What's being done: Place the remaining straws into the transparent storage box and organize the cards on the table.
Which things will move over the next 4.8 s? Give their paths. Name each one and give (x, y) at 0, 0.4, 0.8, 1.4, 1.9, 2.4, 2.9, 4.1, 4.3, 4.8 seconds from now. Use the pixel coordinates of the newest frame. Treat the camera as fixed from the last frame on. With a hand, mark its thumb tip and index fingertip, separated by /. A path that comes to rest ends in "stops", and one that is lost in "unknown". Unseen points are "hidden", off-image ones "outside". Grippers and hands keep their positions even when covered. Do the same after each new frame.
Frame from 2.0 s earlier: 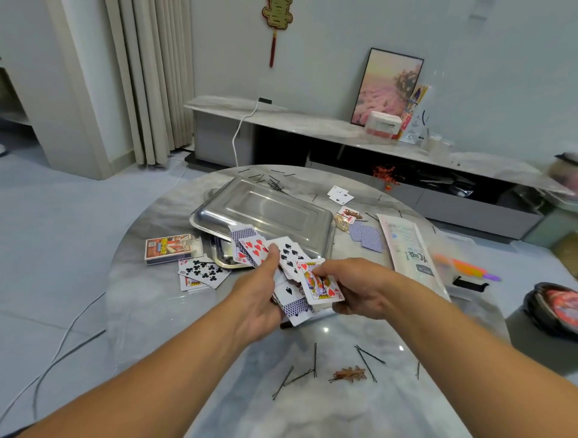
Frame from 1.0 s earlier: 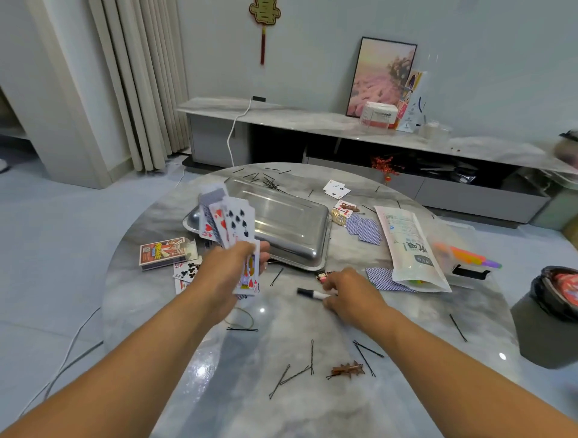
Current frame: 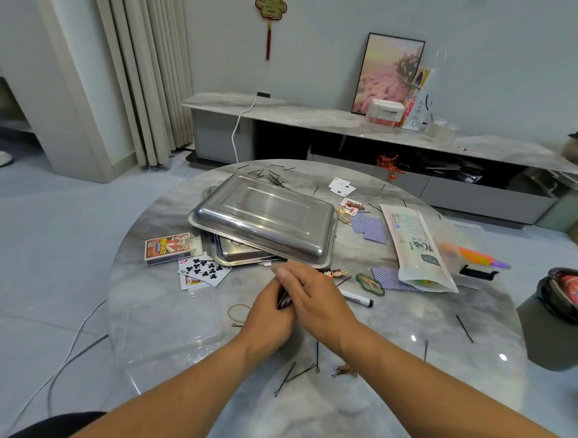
deck of playing cards: (284, 297) (273, 274) (282, 260) (289, 234) (275, 240) (229, 245) (231, 247) (311, 270) (326, 284) (305, 278)
large deep steel tray: (265, 217) (265, 217) (261, 207) (298, 181) (413, 190) (390, 204) (378, 188) stops
shallow steel trays: (237, 253) (237, 253) (237, 253) (237, 253) (237, 253) (237, 253) (253, 212) (391, 245) (384, 247) (381, 248)
left hand: (302, 300)/(310, 288) (282, 263)/(286, 247) (290, 242)/(293, 238) (296, 218)/(305, 209) (282, 218)/(285, 210) (235, 220)/(232, 221) (236, 224)/(235, 227) (326, 251)/(330, 245) (341, 263)/(345, 262) (317, 258)/(323, 255)
right hand: (280, 269)/(268, 271) (314, 235)/(323, 227) (307, 225)/(331, 235) (344, 196)/(332, 199) (412, 194)/(407, 196) (382, 221)/(381, 227) (284, 224)/(294, 230) (435, 256)/(440, 251) (430, 267)/(432, 271) (401, 238)/(429, 224)

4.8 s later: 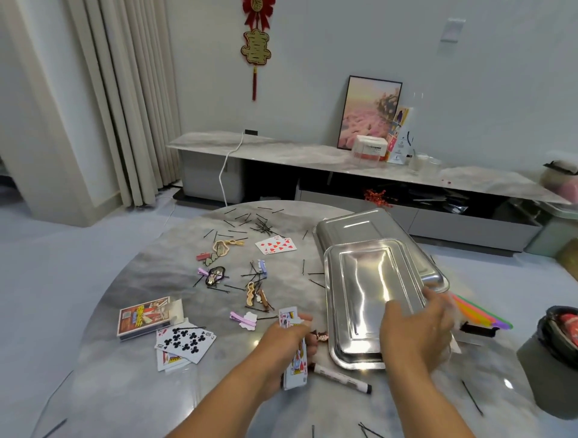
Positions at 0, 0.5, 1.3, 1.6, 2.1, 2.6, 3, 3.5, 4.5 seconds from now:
deck of playing cards: (294, 352) (268, 305) (267, 307) (256, 307) (181, 311) (177, 326) (173, 338) (169, 354) (320, 413)
red hearts playing cards: (276, 245) (276, 245) (278, 261) (265, 280) hidden hidden hidden hidden hidden
small card pile with ten of clubs: (184, 344) (184, 344) (184, 344) (184, 344) (184, 344) (184, 344) (174, 343) (210, 348) (327, 414)
left hand: (308, 329)/(313, 324) (275, 279)/(270, 265) (271, 274)/(271, 274) (258, 261)/(273, 272) (194, 296)/(195, 288) (154, 330)/(160, 328) (154, 331)/(160, 336) (176, 329)/(174, 329) (341, 403)/(353, 386)
right hand: (395, 304)/(423, 287) (280, 258)/(272, 250) (267, 254)/(277, 254) (262, 256)/(262, 272) (208, 335)/(212, 321) (229, 312)/(224, 317) (172, 350)/(201, 314) (197, 350)/(218, 326) (323, 353)/(305, 343)

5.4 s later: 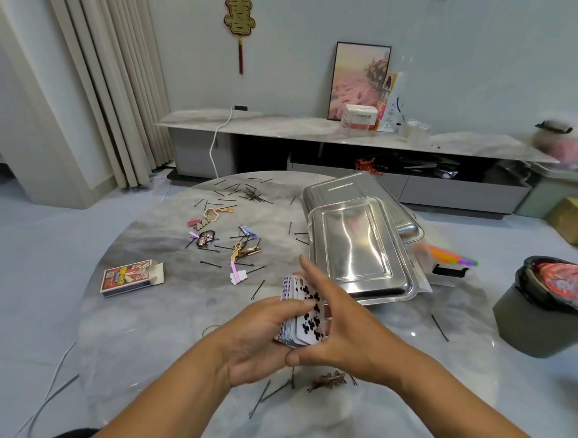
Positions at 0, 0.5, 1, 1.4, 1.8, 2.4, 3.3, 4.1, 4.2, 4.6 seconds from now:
deck of playing cards: (303, 312) (301, 296) (303, 296) (299, 301) (292, 300) (297, 303) (302, 305) (299, 316) (299, 314) (294, 309)
left hand: (314, 307)/(334, 308) (302, 290)/(310, 280) (291, 287)/(292, 277) (289, 286)/(298, 281) (293, 293)/(287, 273) (285, 298)/(290, 276) (272, 292)/(284, 289) (292, 299)/(304, 290) (296, 309)/(302, 291) (281, 295)/(288, 288)
right hand: (285, 366)/(300, 253) (318, 284)/(315, 292) (340, 288)/(329, 280) (313, 294)/(307, 291) (311, 292)/(303, 287) (313, 297)/(308, 290) (320, 301)/(323, 285) (301, 316)/(284, 300) (301, 313)/(284, 299) (307, 308)/(303, 296)

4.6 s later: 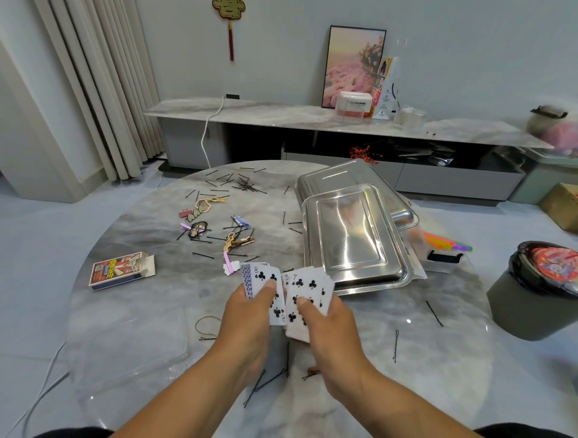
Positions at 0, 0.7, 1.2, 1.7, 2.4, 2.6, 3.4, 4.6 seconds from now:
deck of playing cards: (287, 298) (290, 287) (288, 290) (296, 288) (305, 299) (307, 298) (309, 288) (287, 295)
left hand: (273, 284)/(281, 277) (279, 285)/(277, 262) (277, 281)/(273, 263) (275, 279)/(291, 270) (298, 295)/(285, 266) (303, 297)/(281, 262) (288, 281)/(297, 258) (267, 268)/(283, 273)
right hand: (300, 297)/(296, 285) (307, 285)/(307, 270) (305, 286)/(304, 272) (312, 287)/(318, 268) (304, 277)/(293, 271) (303, 274)/(293, 266) (297, 275)/(293, 265) (267, 307)/(280, 267)

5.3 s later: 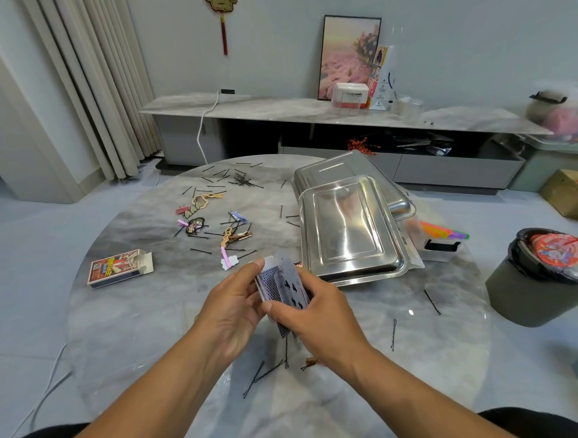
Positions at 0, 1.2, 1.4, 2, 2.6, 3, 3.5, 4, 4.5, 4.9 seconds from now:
deck of playing cards: (282, 287) (289, 294) (281, 306) (303, 366) (285, 339) (274, 297) (259, 296) (287, 248) (278, 293) (273, 315)
red playing card box: (115, 267) (115, 267) (115, 267) (115, 267) (115, 267) (115, 267) (176, 248) (250, 280) (254, 279) (259, 301)
left hand: (265, 262)/(277, 265) (256, 261)/(283, 272) (270, 299)/(271, 266) (304, 373)/(312, 336) (281, 347)/(289, 327) (147, 270)/(159, 231) (183, 257)/(186, 229) (266, 293)/(273, 267) (271, 299)/(262, 234) (274, 314)/(263, 268)
right hand: (267, 304)/(269, 271) (282, 277)/(295, 256) (279, 311)/(267, 271) (311, 368)/(304, 323) (289, 348)/(270, 325) (280, 299)/(272, 292) (268, 296)/(261, 290) (286, 252)/(290, 243) (283, 301)/(285, 294) (275, 323)/(288, 317)

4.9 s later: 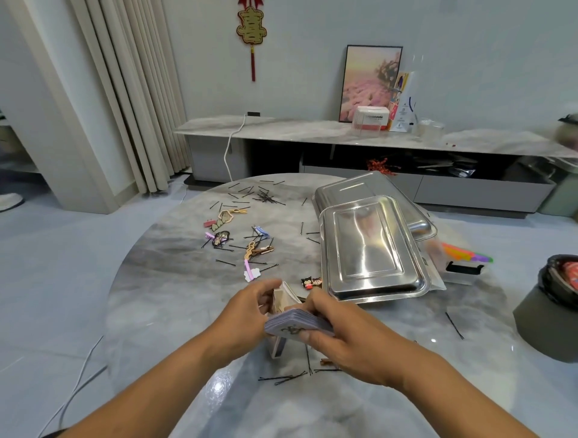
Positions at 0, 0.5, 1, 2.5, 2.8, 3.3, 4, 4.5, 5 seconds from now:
deck of playing cards: (296, 324) (301, 317) (330, 273) (333, 278) (331, 279) (341, 280) hidden hidden hidden
red playing card box: (282, 312) (280, 319) (301, 320) (306, 323) (298, 328) (301, 341) (295, 325) (253, 275) (228, 271)
left hand: (295, 326)/(285, 281) (288, 343)/(288, 284) (304, 331)/(308, 256) (334, 325)/(321, 291) (330, 325)/(328, 302) (330, 341)/(339, 317) (322, 323)/(324, 300) (269, 302)/(258, 252) (245, 290)/(235, 249)
right hand: (298, 332)/(311, 327) (301, 320)/(307, 313) (327, 269)/(325, 260) (324, 281)/(323, 262) (305, 282)/(317, 259) (309, 285)/(327, 258) (326, 268)/(288, 280) (307, 287)/(300, 280) (326, 276)/(323, 266)

